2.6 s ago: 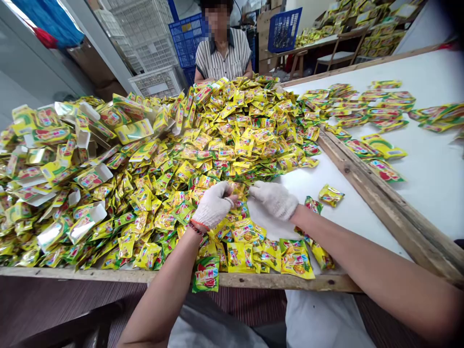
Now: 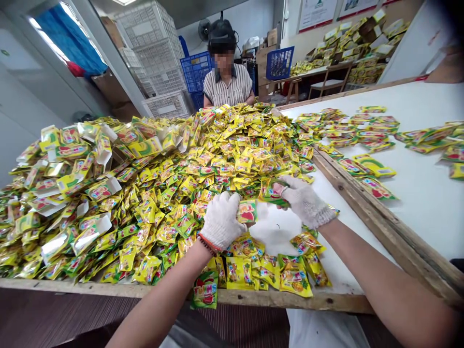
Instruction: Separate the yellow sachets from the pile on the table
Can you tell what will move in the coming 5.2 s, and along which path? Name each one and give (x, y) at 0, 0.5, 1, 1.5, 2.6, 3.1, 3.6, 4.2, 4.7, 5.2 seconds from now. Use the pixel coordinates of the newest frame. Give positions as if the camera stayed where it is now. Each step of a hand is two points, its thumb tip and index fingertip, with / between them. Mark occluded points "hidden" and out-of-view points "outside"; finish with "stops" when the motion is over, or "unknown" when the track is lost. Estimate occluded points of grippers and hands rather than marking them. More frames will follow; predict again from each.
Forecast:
small bunch of yellow-green sachets: (273, 191) (266, 213) (259, 209) hidden hidden hidden hidden hidden hidden hidden
small bunch of yellow sachets: hidden hidden hidden hidden (244, 226) (246, 224) (253, 213) (261, 205) (274, 193) (258, 214)
yellow-green carton: hidden hidden hidden hidden hidden (86, 162) (86, 153) (225, 213) (233, 204) (238, 219)
left hand: (246, 221)/(240, 201) (252, 226)/(241, 209) (241, 224)/(238, 206) (255, 216)/(243, 200) (228, 216)/(226, 210) (245, 223)/(240, 220) (125, 175)/(123, 172) (230, 220)/(213, 191) (238, 214)/(230, 196) (240, 228)/(238, 212)
right hand: (268, 191)/(269, 191) (262, 206)/(264, 208) (260, 208)/(259, 209) (254, 211)/(262, 215) (253, 226)/(257, 224) unknown

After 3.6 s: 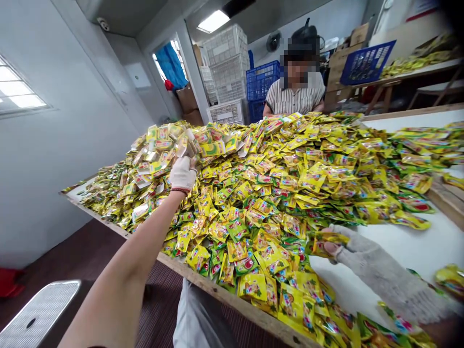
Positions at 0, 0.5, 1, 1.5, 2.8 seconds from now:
small bunch of yellow sachets: (328, 243) (346, 237) (372, 229) (333, 247) hidden
yellow-green carton: (186, 148) (339, 241) (318, 227) (318, 246) (331, 237)
left hand: (198, 169)/(197, 166) (306, 244)/(283, 204) (304, 237)/(296, 213) (302, 253)/(303, 234) (323, 242)/(305, 219)
right hand: (321, 242)/(318, 238) (335, 237)/(332, 233) (360, 224)/(359, 216) (333, 244)/(326, 241) (329, 238)/(341, 257)

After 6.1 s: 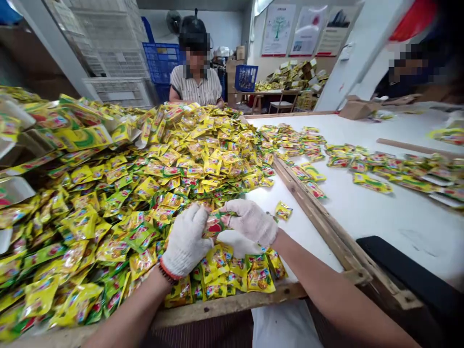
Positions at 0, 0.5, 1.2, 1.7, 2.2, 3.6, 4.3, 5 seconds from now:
yellow-green carton: (210, 224) (213, 223) (212, 216) (231, 207) hidden hidden hidden hidden
small bunch of green-yellow sachets: hidden hidden hidden hidden hidden hidden (223, 223) (229, 212)
yellow-green carton: hidden hidden hidden hidden hidden hidden (98, 157) (207, 217)
left hand: (210, 231)/(208, 215) (208, 235)/(211, 213) (216, 219)/(207, 213) (211, 247)/(201, 252) (196, 246)/(192, 250) (161, 187)/(161, 183) (106, 187)/(112, 176) (209, 219)/(213, 214)
right hand: (224, 217)/(221, 216) (224, 217)/(227, 217) (219, 217)/(228, 225) (250, 187)/(240, 191) unknown

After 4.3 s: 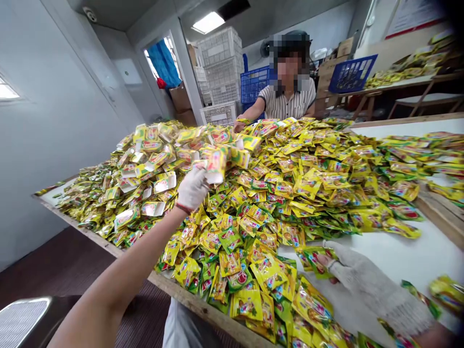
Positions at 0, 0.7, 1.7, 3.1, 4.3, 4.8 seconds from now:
small bunch of green-yellow sachets: (318, 260) (331, 251) hidden hidden hidden hidden
yellow-green carton: (215, 164) (301, 245) (313, 261) (306, 253) (421, 188) hidden
yellow-green carton: hidden hidden (275, 226) (275, 226) (275, 226) (305, 245)
left hand: (215, 187)/(219, 179) (306, 249)/(308, 244) (319, 277)/(314, 248) (315, 275)/(309, 242) (315, 248)/(301, 229) (313, 257)/(306, 261)
right hand: (324, 256)/(315, 255) (336, 247)/(332, 245) unknown

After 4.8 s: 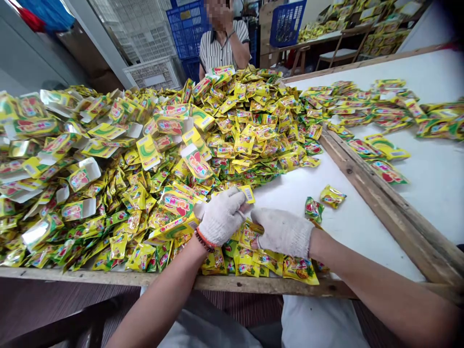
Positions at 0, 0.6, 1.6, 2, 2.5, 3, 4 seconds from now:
small bunch of yellow sachets: (254, 228) (269, 194) (261, 193) (285, 172) (274, 188) (272, 189) (268, 191)
yellow-green carton: (242, 196) (248, 209) (250, 200) (250, 196) (244, 185) (246, 198) (250, 198)
left hand: (247, 204)/(244, 209) (248, 187)/(244, 190) (260, 196)/(251, 191) (250, 206)/(246, 185) (252, 202)/(228, 161) (252, 209)/(243, 194) (252, 210)/(249, 191)
right hand: (253, 243)/(256, 228) (276, 191)/(274, 189) (261, 192)/(262, 182) (282, 170)/(282, 163) (270, 189)/(264, 181) unknown

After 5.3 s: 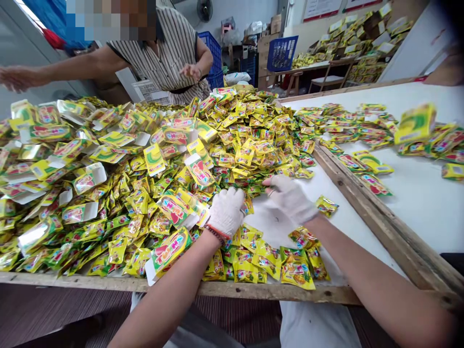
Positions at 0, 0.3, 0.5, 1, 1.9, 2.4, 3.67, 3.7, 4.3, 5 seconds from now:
yellow-green carton: (415, 124) (399, 158) stops
small bunch of green-yellow sachets: (255, 189) (253, 191) (268, 198) (254, 201) (271, 204) (261, 201) hidden hidden hidden hidden
yellow-green carton: hidden hidden hidden hidden (251, 210) (249, 208) (377, 94) (388, 80) hidden hidden
green sachet: hidden hidden hidden hidden hidden hidden (285, 215) (285, 215) (283, 208) (290, 188)
left hand: (242, 205)/(242, 200) (241, 200)/(237, 199) (244, 195)/(237, 197) (247, 191)/(237, 195) (251, 223)/(251, 202) (252, 221)/(249, 202) (247, 199)/(242, 209) (250, 202)/(241, 215) (263, 249)/(267, 242) (262, 209)/(255, 212)
right hand: (267, 188)/(265, 183) (267, 186)/(268, 189) (268, 189)/(269, 192) (253, 198)/(254, 195) (268, 196)/(268, 198) (265, 195)/(263, 194) (333, 152)/(321, 155) (340, 149)/(328, 151) (281, 209)/(278, 209) (281, 182)/(282, 185)

